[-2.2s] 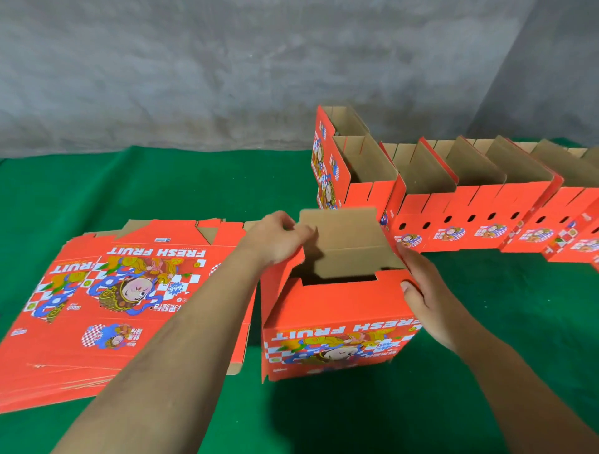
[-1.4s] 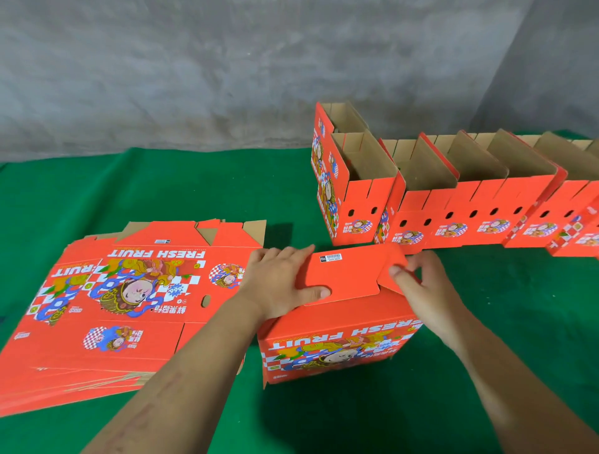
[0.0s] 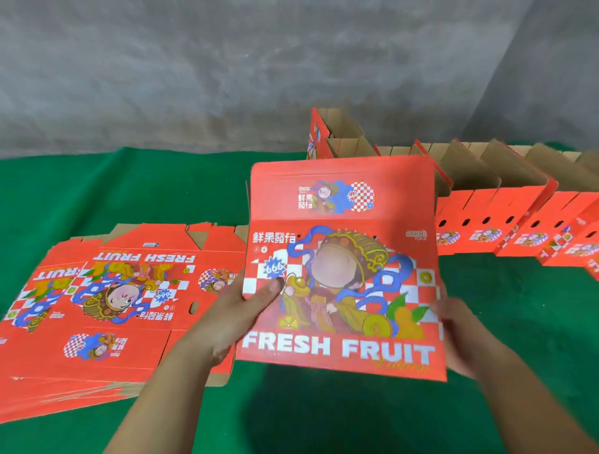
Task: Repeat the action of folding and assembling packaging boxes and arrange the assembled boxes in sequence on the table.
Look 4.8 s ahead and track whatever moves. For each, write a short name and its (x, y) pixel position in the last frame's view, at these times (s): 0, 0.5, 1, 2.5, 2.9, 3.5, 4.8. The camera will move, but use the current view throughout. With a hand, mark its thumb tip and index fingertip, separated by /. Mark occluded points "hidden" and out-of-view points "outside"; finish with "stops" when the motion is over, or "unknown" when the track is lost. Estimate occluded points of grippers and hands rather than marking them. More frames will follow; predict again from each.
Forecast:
red fresh fruit cardboard box: (343, 271) (359, 280) (410, 285) (367, 195) stops
red fresh fruit cardboard box: (145, 301) (145, 301) (145, 301) (145, 301) (183, 312) (271, 284) (330, 300)
left hand: (284, 279)/(286, 266) (307, 286)/(279, 260) (368, 305)/(366, 297) (270, 277)/(276, 269) (253, 331)/(235, 304) (160, 282)/(178, 296) (251, 326)/(254, 313)
right hand: (420, 309)/(392, 272) (390, 347)/(440, 293) (378, 398)/(437, 337) (276, 307)/(275, 302) (252, 325)/(249, 319) (365, 289)/(353, 274) (448, 284)/(419, 297)

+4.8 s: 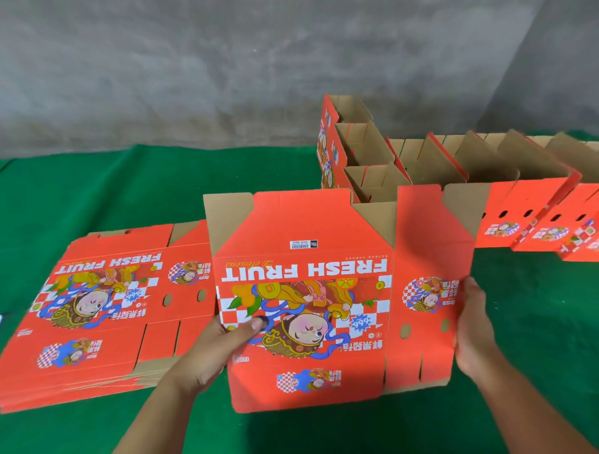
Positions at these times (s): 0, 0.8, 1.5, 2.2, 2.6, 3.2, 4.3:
red fresh fruit cardboard box: (342, 295) (335, 302) (335, 301) (336, 287) (328, 287) (343, 279) (362, 252)
left hand: (264, 320)/(266, 307) (211, 293)/(245, 299) (218, 278)/(247, 310) (220, 272)/(252, 271) (236, 257)/(242, 241) (253, 247)/(263, 253) (380, 319)/(316, 256)
right hand: (464, 279)/(432, 293) (465, 273)/(434, 282) (423, 273)/(445, 253) (363, 284)/(364, 269) (356, 286)/(364, 282) (506, 244)/(538, 228) (401, 298)/(393, 278)

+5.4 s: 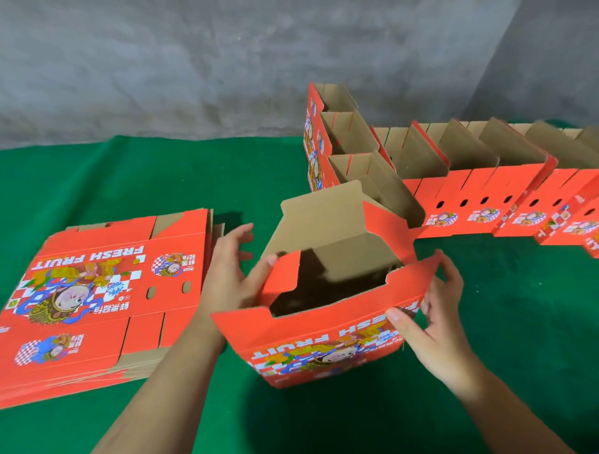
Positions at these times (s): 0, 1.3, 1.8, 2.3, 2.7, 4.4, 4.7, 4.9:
red fresh fruit cardboard box: (332, 295) (354, 306) (359, 309) (370, 309) (372, 309) (363, 342) (342, 334) (328, 328)
left hand: (278, 258)/(255, 223) (307, 279)/(301, 248) (290, 274)/(289, 276) (310, 274)/(300, 264) (348, 271)/(321, 228) (274, 291)/(287, 290) unknown
right hand: (391, 309)/(394, 274) (430, 290)/(418, 287) (443, 297)/(430, 289) (417, 294)/(474, 247) (425, 294)/(433, 254) (414, 255)/(397, 264) unknown

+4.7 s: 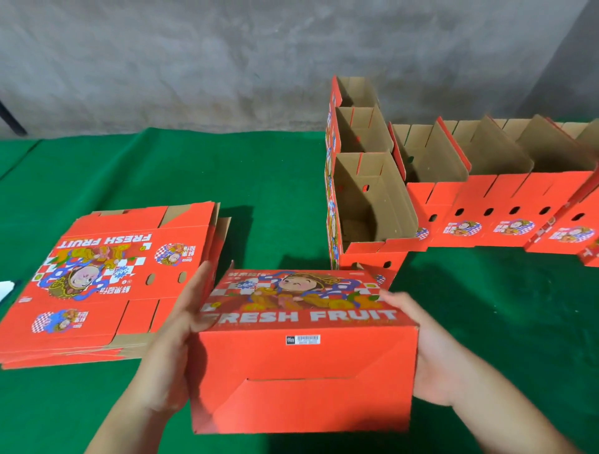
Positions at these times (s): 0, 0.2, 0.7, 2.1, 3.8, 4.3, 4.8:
red fresh fruit cardboard box: (374, 215) (374, 215) (374, 215) (374, 215) hidden hidden (473, 266)
red fresh fruit cardboard box: (314, 344) (300, 336) (263, 316) (323, 234) hidden hidden (390, 274)

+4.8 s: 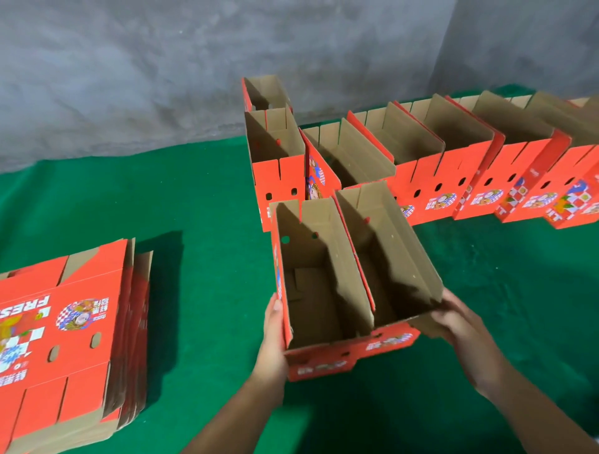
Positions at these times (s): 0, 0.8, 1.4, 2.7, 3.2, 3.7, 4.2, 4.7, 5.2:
red fresh fruit cardboard box: (388, 267) (348, 201) (346, 210) stops
red fresh fruit cardboard box: (320, 286) (287, 212) (276, 209) stops
red fresh fruit cardboard box: (47, 346) (47, 346) (47, 346) (214, 334) (242, 339) (275, 345) (274, 352) (270, 350) (268, 350)
left hand: (283, 299)/(294, 289) (257, 234)/(280, 237) (210, 318)/(218, 306) (37, 383)/(77, 390) unknown
right hand: (433, 315)/(416, 286) (384, 211)/(379, 219) (213, 324)/(204, 326) (325, 327)/(303, 331) unknown

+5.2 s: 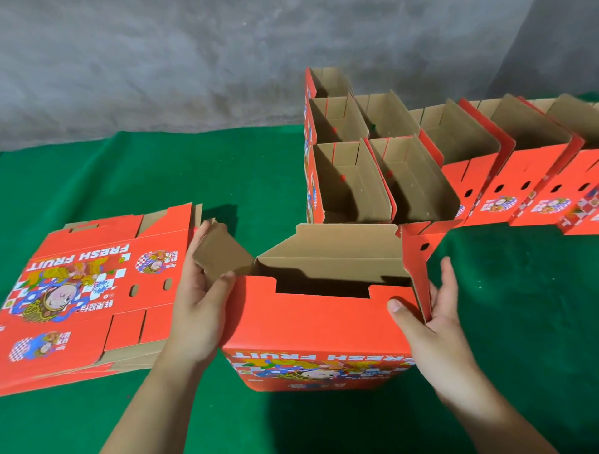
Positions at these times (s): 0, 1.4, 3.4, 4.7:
red fresh fruit cardboard box: (320, 314) (319, 324) (285, 339) (287, 276)
left hand: (233, 276)/(213, 225) (308, 286)/(286, 256) (206, 335)/(207, 286) unknown
right hand: (386, 299)/(446, 253) (339, 291)/(356, 255) (349, 356)/(352, 361) (314, 357)/(337, 301)

